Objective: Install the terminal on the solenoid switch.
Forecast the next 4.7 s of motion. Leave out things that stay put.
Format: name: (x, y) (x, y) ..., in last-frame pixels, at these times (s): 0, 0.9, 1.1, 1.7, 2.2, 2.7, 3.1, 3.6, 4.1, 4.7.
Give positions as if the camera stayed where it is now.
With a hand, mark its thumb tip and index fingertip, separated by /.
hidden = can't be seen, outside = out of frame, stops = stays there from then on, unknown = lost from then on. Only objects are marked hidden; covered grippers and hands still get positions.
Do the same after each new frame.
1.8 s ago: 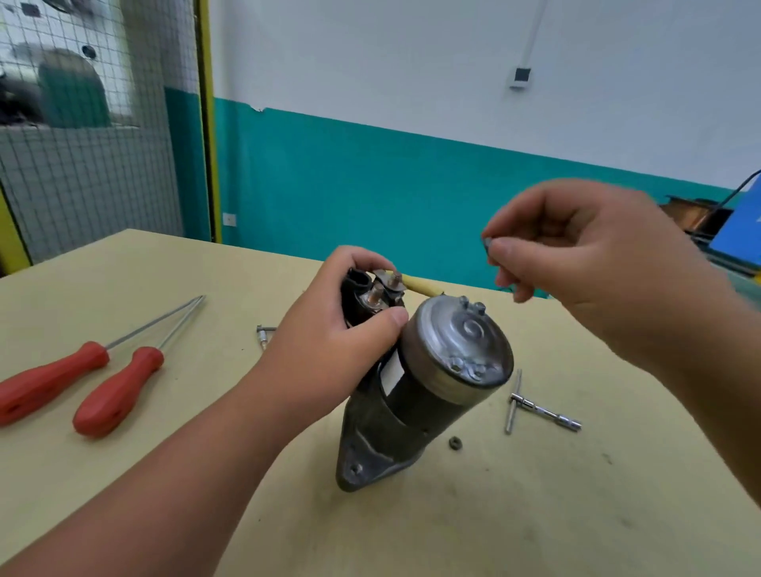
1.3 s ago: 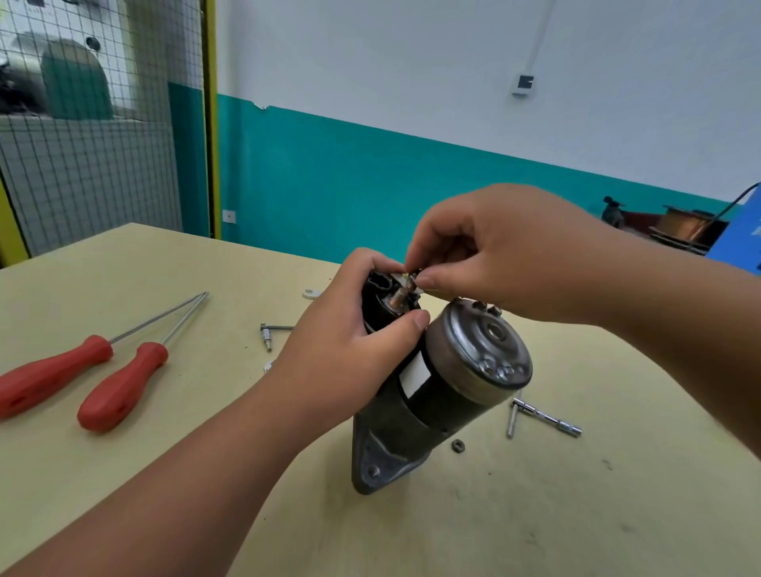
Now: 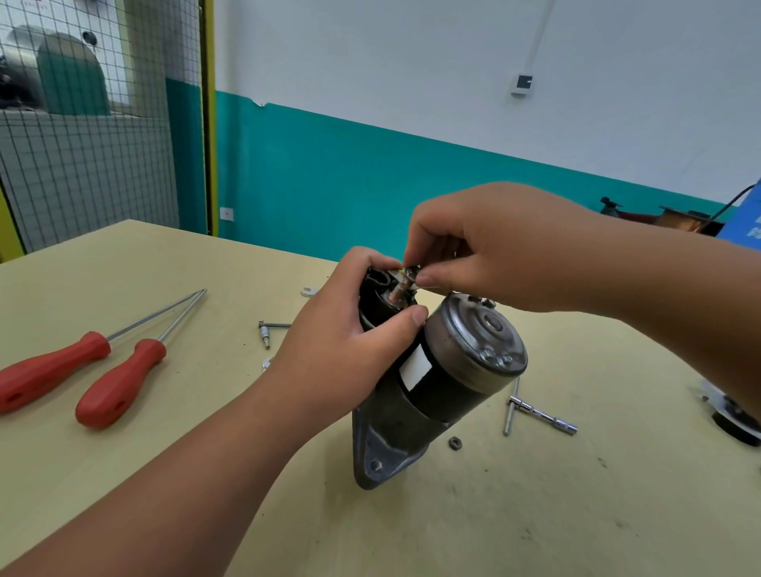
right hand: (408, 279)/(417, 272) (387, 265)/(435, 272) (397, 264)/(449, 277) (423, 287)/(434, 278) (450, 274)/(424, 278) (456, 248)/(429, 262) (415, 278)/(421, 277) (403, 271)/(437, 275) (405, 275)/(437, 279) (393, 271)/(428, 273)

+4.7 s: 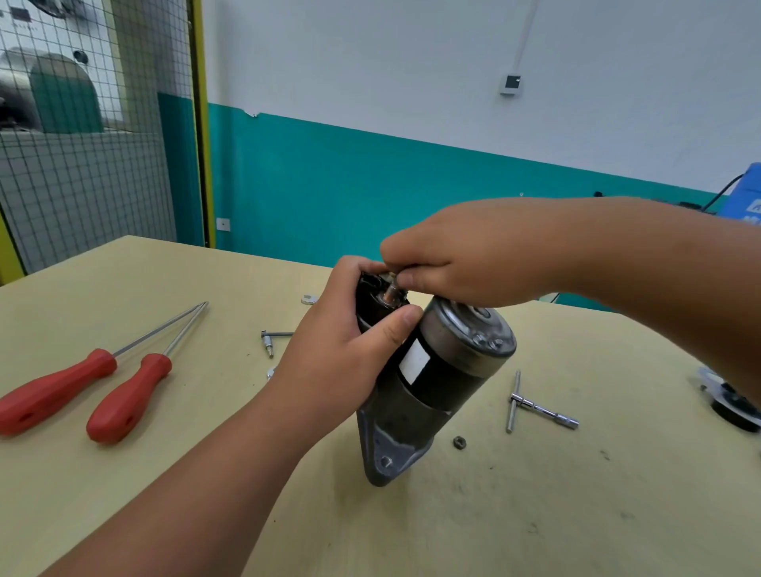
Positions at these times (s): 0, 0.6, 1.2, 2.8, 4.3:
starter motor with solenoid: (420, 375) (429, 376) (434, 375) (408, 339) (475, 338)
left hand: (413, 304)/(397, 278) (408, 322)/(408, 297) (413, 318)/(403, 300) (403, 326)/(422, 339) (446, 350)/(426, 277)
right hand: (392, 277)/(426, 278) (398, 269)/(431, 283) (402, 267)/(436, 288) (485, 342)/(445, 302) (440, 402)/(481, 315)

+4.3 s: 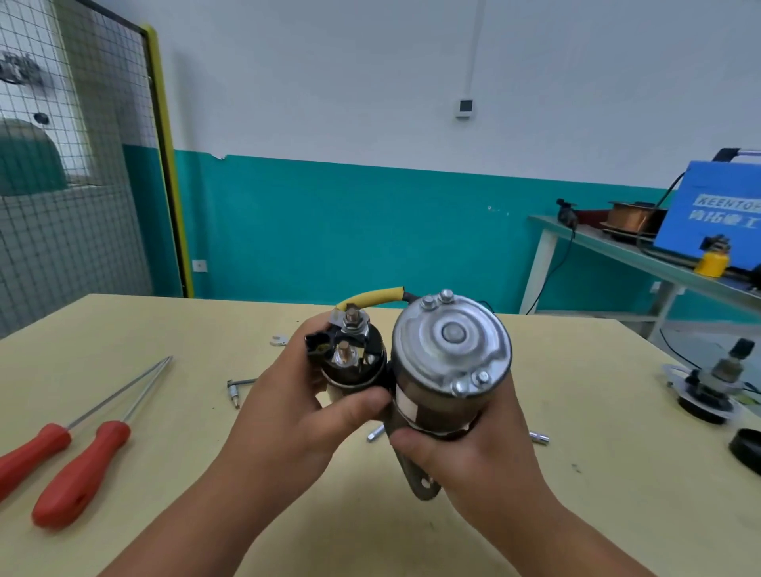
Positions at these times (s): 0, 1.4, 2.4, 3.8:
starter motor with solenoid: (419, 375) (427, 403) (408, 405) (393, 440)
left hand: (388, 392)/(365, 320) (377, 382)/(399, 333) (350, 356)/(368, 385) (349, 394)/(326, 432)
right hand: (390, 444)/(426, 349) (457, 373)/(383, 390) (421, 376)/(425, 361) (409, 379)/(413, 423)

